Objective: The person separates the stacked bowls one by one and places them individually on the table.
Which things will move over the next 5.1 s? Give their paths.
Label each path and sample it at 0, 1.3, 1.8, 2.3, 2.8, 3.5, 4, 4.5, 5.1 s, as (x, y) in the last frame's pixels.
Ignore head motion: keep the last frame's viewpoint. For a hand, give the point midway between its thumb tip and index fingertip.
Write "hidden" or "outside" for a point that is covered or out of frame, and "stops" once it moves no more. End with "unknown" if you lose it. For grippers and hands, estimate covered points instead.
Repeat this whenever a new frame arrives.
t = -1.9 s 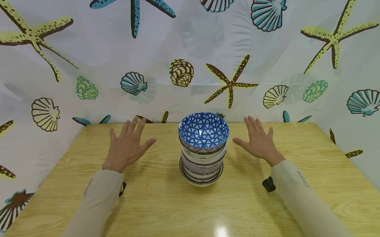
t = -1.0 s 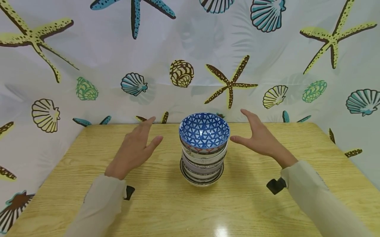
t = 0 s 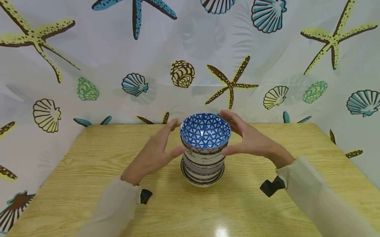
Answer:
blue triangle-patterned bowl: (205, 132) (204, 132) (205, 132) (210, 127) (220, 124) (238, 121) (250, 123) (259, 130) (261, 140)
right hand: (207, 128) (197, 130) (197, 129) (202, 126) (211, 122) (228, 120) (239, 121) (247, 128) (249, 138)

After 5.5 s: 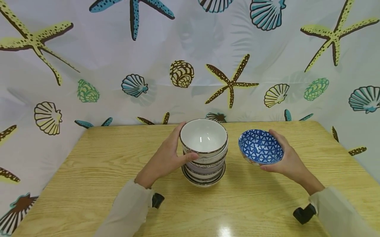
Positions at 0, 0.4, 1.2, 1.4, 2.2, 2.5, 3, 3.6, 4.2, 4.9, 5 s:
blue triangle-patterned bowl: (261, 147) (258, 155) (257, 161) (258, 163) stops
right hand: (248, 144) (245, 151) (244, 156) (244, 158) (246, 160) (248, 158) (249, 151) (238, 140) (219, 133) (198, 134) (198, 134)

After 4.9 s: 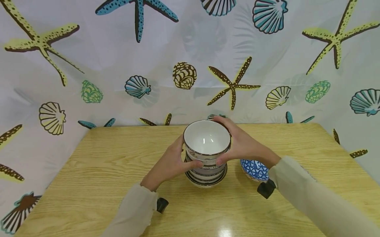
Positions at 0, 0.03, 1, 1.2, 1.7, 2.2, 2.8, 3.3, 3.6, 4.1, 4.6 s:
cream bowl with brown rim: (207, 140) (207, 140) (207, 140) (206, 140) (207, 140) (209, 135) (215, 129) (223, 125) (231, 123) (250, 125) (266, 134)
right hand: (201, 135) (200, 135) (197, 135) (197, 135) (197, 134) (201, 131) (206, 126) (215, 122) (221, 120) (238, 122) (252, 130)

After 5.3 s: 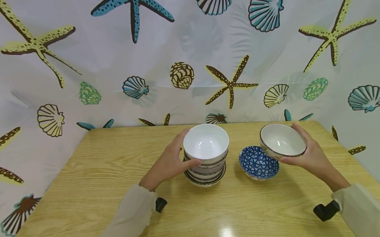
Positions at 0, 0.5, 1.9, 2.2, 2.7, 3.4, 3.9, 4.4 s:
cream bowl with brown rim: (283, 142) (291, 148) (300, 159) (300, 158) (299, 160) (298, 161) (295, 163) (292, 163)
right hand: (268, 138) (275, 144) (283, 153) (283, 154) unknown

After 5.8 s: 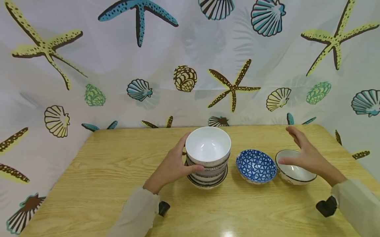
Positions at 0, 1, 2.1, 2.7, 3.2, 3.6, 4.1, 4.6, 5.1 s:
plain white bowl: (208, 147) (208, 147) (208, 147) (208, 147) (208, 147) (210, 142) (219, 136) (236, 132) (256, 133)

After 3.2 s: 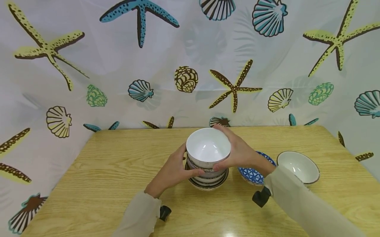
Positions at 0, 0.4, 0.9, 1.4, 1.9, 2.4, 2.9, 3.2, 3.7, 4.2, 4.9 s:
plain white bowl: (208, 147) (211, 143) (220, 137) (237, 133) (257, 134) (279, 138) (297, 142) (309, 145) (323, 150) (336, 154) (339, 161)
right hand: (200, 141) (202, 137) (211, 132) (227, 128) (244, 130) (265, 134) (281, 139) (291, 141) (304, 146) (316, 150) (319, 156)

